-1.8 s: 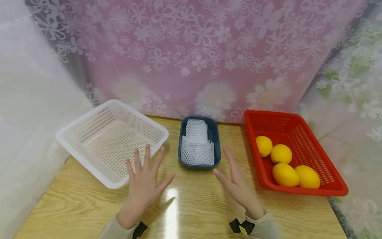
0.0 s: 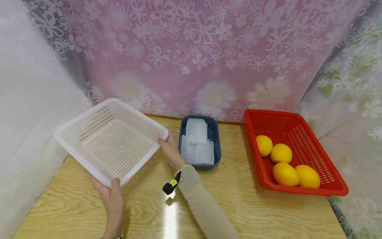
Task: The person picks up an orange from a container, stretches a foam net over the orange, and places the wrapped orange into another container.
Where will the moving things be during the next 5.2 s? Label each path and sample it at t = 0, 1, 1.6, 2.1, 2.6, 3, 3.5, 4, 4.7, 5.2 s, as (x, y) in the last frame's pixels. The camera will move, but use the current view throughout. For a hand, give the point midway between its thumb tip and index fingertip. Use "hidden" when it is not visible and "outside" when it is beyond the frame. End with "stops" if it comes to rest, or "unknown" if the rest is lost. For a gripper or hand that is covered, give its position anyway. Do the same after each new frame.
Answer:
white plastic basket: (112, 141) (117, 146) (110, 144) (105, 140) stops
left hand: (110, 171) (86, 172) (68, 172) (70, 165) (69, 161) (55, 165) (113, 145) (166, 148) (185, 154) (186, 146)
right hand: (164, 134) (157, 156) (139, 166) (125, 167) (124, 163) (139, 156) (164, 143) (221, 134) (223, 144) (219, 149)

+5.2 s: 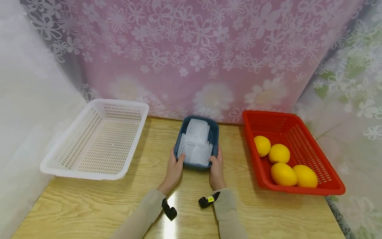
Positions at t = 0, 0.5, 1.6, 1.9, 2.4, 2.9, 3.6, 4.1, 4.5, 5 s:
small blue tray: (196, 142) (196, 143) (197, 148) (198, 143) (199, 135) (198, 133) stops
white foam net: (198, 131) (201, 133) (204, 139) (206, 138) (208, 133) (208, 132) (204, 132) stops
left hand: (185, 147) (179, 146) (176, 153) (175, 146) (176, 128) (178, 131) (171, 131) (167, 135) (185, 159) (198, 172)
right hand: (218, 150) (220, 146) (227, 144) (227, 146) (225, 143) (222, 143) (222, 142) (228, 137) (241, 127) (268, 130)

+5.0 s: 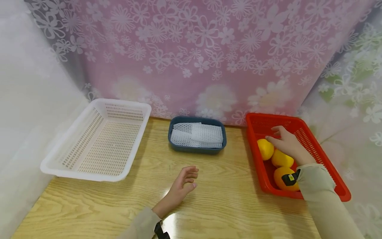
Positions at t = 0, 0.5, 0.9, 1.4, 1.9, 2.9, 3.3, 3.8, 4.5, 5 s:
orange: (265, 149) (265, 149) (264, 149) (271, 141) (275, 127) (211, 174) (200, 187) (197, 187) (193, 182) (195, 182)
left hand: (200, 175) (204, 181) (205, 181) (205, 181) (205, 181) (202, 179) (206, 187) (207, 186) (201, 176) (201, 176)
right hand: (271, 133) (267, 142) (261, 145) (271, 136) (274, 121) (212, 166) (202, 175) (202, 179) (202, 172) (198, 179)

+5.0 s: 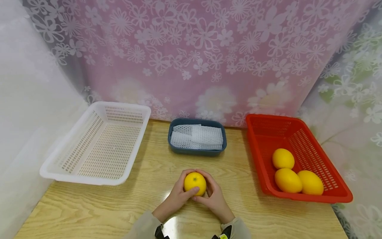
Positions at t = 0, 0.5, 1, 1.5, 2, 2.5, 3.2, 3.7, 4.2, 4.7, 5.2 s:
white foam net: (207, 135) (207, 135) (207, 135) (207, 135) (206, 135) (206, 133) (208, 125) (210, 136) (208, 158) (205, 169) (197, 177)
left hand: (202, 178) (204, 181) (205, 182) (205, 182) (205, 182) (205, 182) (205, 182) (204, 182) (204, 183) (196, 172) (198, 170)
right hand: (199, 182) (200, 182) (209, 175) (211, 145) (212, 138) (214, 136) (219, 129) (217, 140) (212, 158) (209, 170) (204, 180)

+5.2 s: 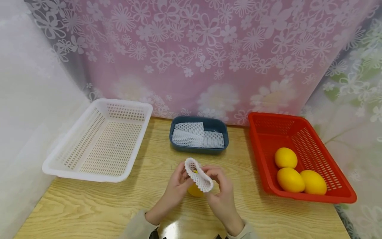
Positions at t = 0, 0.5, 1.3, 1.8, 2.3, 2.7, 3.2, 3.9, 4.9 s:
white foam net: (199, 175) (197, 191) (203, 188) (202, 188) (199, 181) (196, 178) (199, 178) (197, 183) (200, 183)
left hand: (200, 168) (201, 172) (204, 183) (200, 180) (195, 167) (190, 161) (194, 162) (193, 170) (197, 165)
right hand: (206, 179) (206, 180) (215, 172) (214, 167) (212, 168) (205, 170) (216, 162) (210, 171) (210, 172)

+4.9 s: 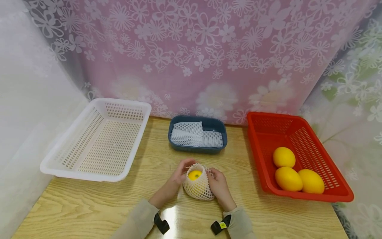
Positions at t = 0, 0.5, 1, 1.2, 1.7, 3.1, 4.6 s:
orange: (196, 182) (196, 182) (196, 182) (196, 182) (196, 182) (191, 174) (190, 174)
white foam net: (198, 183) (199, 183) (198, 184) (198, 183) (199, 183) (193, 177) (192, 177)
left hand: (195, 164) (206, 178) (206, 181) (205, 181) (204, 180) (198, 174) (197, 174)

